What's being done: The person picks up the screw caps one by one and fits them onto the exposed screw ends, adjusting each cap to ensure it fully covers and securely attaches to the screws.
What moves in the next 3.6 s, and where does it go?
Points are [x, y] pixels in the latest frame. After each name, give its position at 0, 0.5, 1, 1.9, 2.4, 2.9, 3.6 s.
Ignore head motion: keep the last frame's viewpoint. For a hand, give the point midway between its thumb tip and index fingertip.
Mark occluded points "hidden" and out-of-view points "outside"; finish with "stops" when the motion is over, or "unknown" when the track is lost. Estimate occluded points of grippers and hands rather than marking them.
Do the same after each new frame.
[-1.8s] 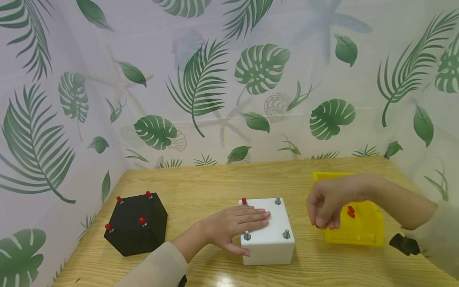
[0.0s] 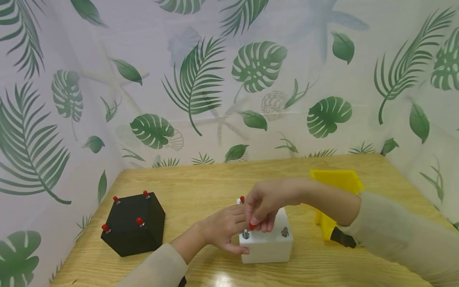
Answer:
right hand: [257, 217] [251, 221] [250, 222] [252, 221] [259, 209] [276, 200] [304, 192]

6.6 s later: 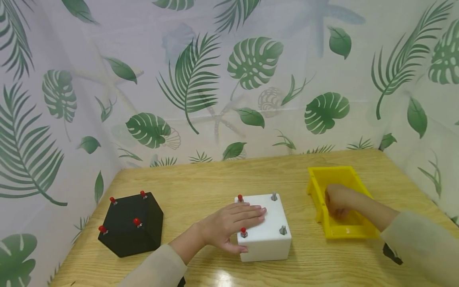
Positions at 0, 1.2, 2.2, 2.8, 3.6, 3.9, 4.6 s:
small red screw cap: hidden hidden [325, 187] [319, 185] [309, 185] [303, 186] [288, 187]
right hand: [329, 205] [321, 194] [321, 180] [316, 179] [306, 178] [301, 179] [287, 181]

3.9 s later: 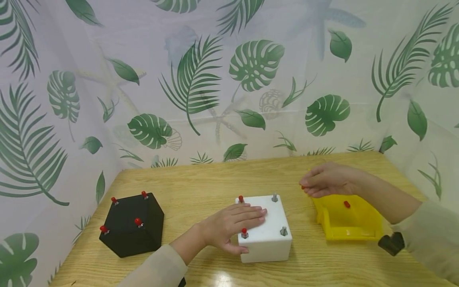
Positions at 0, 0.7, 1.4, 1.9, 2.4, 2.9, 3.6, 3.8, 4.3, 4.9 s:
small red screw cap: [303, 187] [288, 188] [275, 193] stops
right hand: [301, 181] [288, 183] [277, 187] [276, 188] [277, 187] [277, 188] [276, 189] [276, 190] [275, 192] [279, 188]

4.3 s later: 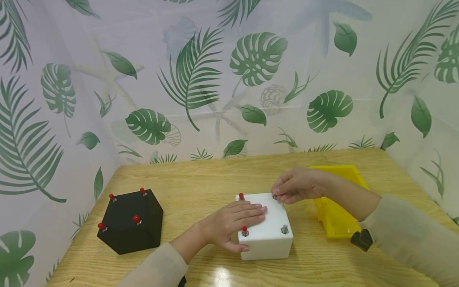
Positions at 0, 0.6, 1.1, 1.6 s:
right hand: [276, 190] [280, 186] [291, 186] [307, 192]

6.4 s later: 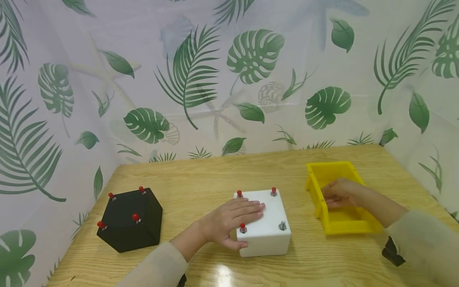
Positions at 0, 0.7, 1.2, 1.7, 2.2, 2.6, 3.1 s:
small red screw cap: hidden hidden [328, 187] [328, 190] [321, 197] [311, 205] [293, 213]
right hand: [322, 189] [320, 183] [324, 181] [325, 184] [319, 190] [310, 198] [295, 205]

